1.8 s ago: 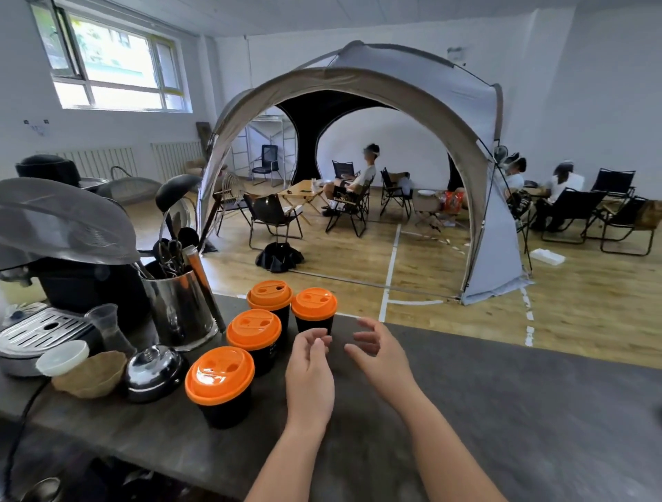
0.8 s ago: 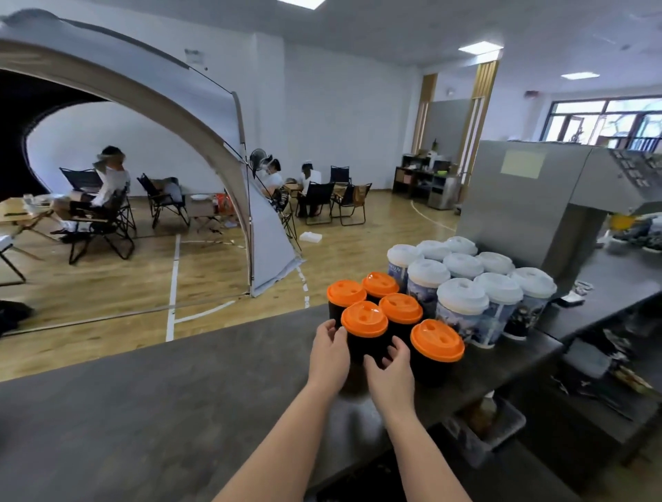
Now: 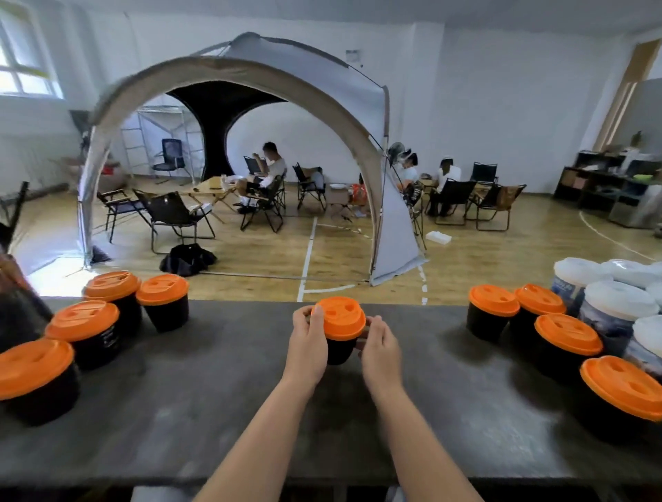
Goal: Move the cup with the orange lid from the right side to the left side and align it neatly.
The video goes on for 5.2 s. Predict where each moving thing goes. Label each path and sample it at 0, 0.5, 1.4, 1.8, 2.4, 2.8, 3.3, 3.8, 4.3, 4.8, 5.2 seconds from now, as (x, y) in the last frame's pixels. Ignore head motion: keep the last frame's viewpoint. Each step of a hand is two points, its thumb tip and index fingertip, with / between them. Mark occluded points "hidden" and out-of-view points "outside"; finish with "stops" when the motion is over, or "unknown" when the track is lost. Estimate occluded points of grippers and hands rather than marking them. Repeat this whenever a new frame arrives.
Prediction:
black cup with orange lid: (340, 328) (287, 346) (290, 347) (290, 347) (292, 346) (291, 345) (289, 347) (290, 346) (289, 347) (268, 346) (175, 336)
left hand: (315, 305)/(321, 305) (264, 318)/(280, 311) (265, 327)/(276, 310) (271, 327)/(279, 307) (270, 322)/(281, 309) (271, 322)/(281, 310) (271, 324)/(276, 311) (270, 325)/(276, 311) (270, 325)/(273, 317) (242, 324)/(243, 312) (134, 335)/(137, 322)
right hand: (374, 316)/(355, 327) (298, 331)/(300, 316) (275, 344)/(298, 312) (274, 344)/(296, 311) (273, 342)/(300, 310) (271, 341)/(297, 310) (271, 337)/(297, 312) (274, 343)/(299, 310) (282, 341)/(299, 308) (260, 343)/(280, 311) (165, 331)/(186, 305)

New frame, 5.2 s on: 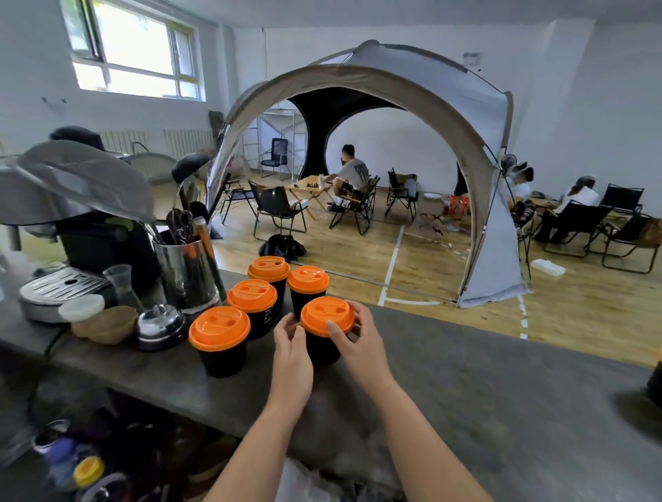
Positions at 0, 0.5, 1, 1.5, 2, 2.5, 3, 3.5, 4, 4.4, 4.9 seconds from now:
black cup with orange lid: (326, 328) (302, 317) stops
black cup with orange lid: (657, 379) (657, 379) (657, 379) (657, 379) (657, 379) outside (580, 360) (435, 358) (414, 359) (415, 360) (430, 369)
left hand: (301, 320)/(299, 308) (285, 326)/(279, 310) (280, 336)/(274, 319) (364, 323)/(371, 311) (596, 352)/(597, 344) outside/(654, 348) (571, 332)/(556, 317) (419, 331)/(422, 316) (392, 341)/(401, 324) (393, 338)/(402, 327) (406, 338)/(422, 332)
right hand: (325, 322)/(341, 301) (297, 312)/(316, 294) (300, 308)/(326, 292) (442, 326)/(459, 317) outside outside (594, 354)/(619, 341) (442, 343)/(448, 325) (414, 347)/(428, 326) (409, 350)/(428, 328) (421, 361)/(442, 336)

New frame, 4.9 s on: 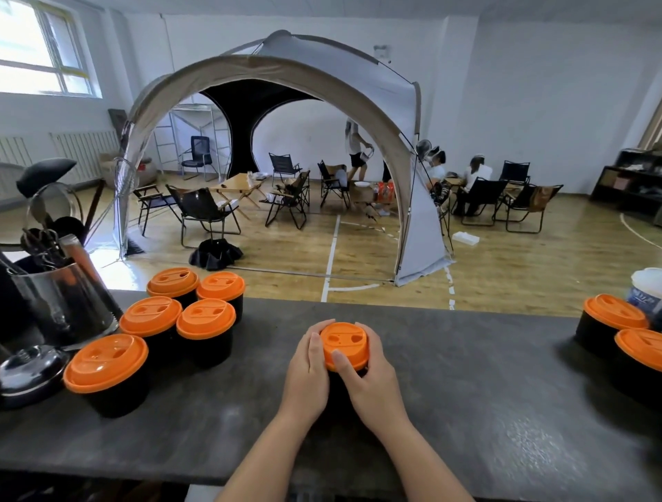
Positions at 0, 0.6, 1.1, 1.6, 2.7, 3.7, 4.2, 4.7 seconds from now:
black cup with orange lid: (344, 356) (344, 358) (344, 353) (343, 355) (187, 378) (181, 378) stops
left hand: (318, 331)/(334, 321) (315, 333)/(327, 318) (316, 339)/(329, 326) (317, 338)/(329, 327) (149, 397)/(155, 371) (138, 399)/(170, 376) (325, 339)/(349, 331) (576, 388)/(613, 399)
right hand: (332, 351)/(353, 321) (333, 353)/(354, 324) (331, 353)/(355, 324) (329, 351)/(354, 323) (164, 387)/(207, 343) (207, 373)/(243, 339) (392, 378)/(403, 353) outside

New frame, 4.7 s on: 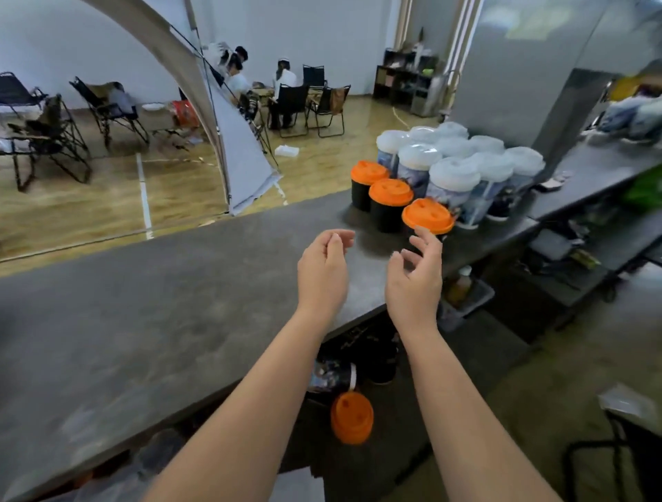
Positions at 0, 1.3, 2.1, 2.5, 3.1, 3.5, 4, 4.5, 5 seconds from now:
black cup with orange lid: (426, 225) (139, 306) (111, 325) (113, 325) (113, 326) (107, 325) (15, 291) outside outside
left hand: (333, 238)/(355, 236) (75, 280)/(117, 267) (31, 323)/(63, 298) (24, 319)/(57, 293) (40, 328)/(67, 296) (26, 334)/(32, 302) outside outside outside
right hand: (397, 252)/(415, 227) (113, 322)/(139, 268) (81, 327)/(96, 284) (73, 331)/(102, 284) (78, 336)/(101, 282) (62, 375)/(85, 284) outside/(6, 256) outside outside/(37, 229)

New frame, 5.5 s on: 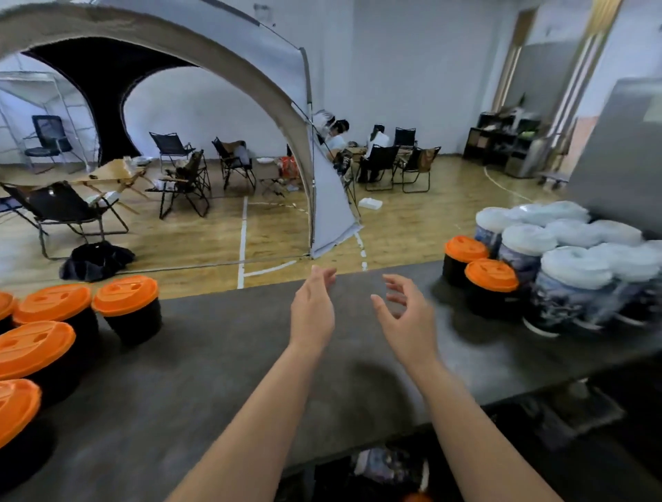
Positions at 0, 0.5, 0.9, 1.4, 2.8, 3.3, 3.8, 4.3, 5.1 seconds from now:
black cup with orange lid: (490, 286) (484, 286) (468, 283) (284, 327) (242, 355) (236, 364) (237, 364) (230, 368) (147, 364)
left hand: (315, 268)/(341, 270) (459, 269)/(458, 271) (445, 266)/(456, 283) (245, 309)/(254, 302) (198, 349)/(212, 325) (199, 347)/(215, 327) (198, 347)/(215, 326) (186, 363)/(196, 338) (79, 400)/(95, 368)
right hand: (373, 296)/(382, 276) (487, 300)/(521, 283) (462, 294)/(501, 273) (267, 351)/(295, 298) (222, 356)/(243, 323) (214, 368)/(229, 323) (225, 358)/(230, 324) (234, 342)/(225, 326) (118, 401)/(148, 325)

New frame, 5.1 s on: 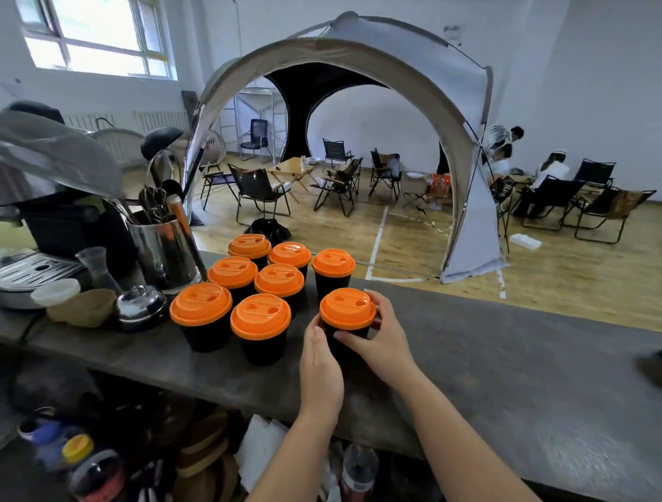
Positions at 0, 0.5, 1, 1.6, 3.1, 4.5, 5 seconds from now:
black cup with orange lid: (346, 320) (327, 301) (323, 299) (325, 301) hidden (327, 303) (327, 303)
black cup with orange lid: outside outside outside outside outside (424, 345) (414, 342)
left hand: (315, 325)/(321, 309) (316, 304)/(305, 289) (315, 303)/(300, 287) (312, 308)/(298, 294) outside (401, 293)/(419, 300) (397, 310)/(414, 305)
right hand: (334, 338)/(361, 290) (315, 313)/(342, 280) (311, 313)/(340, 278) (314, 316)/(351, 279) outside (426, 330)/(437, 305) (407, 335)/(428, 307)

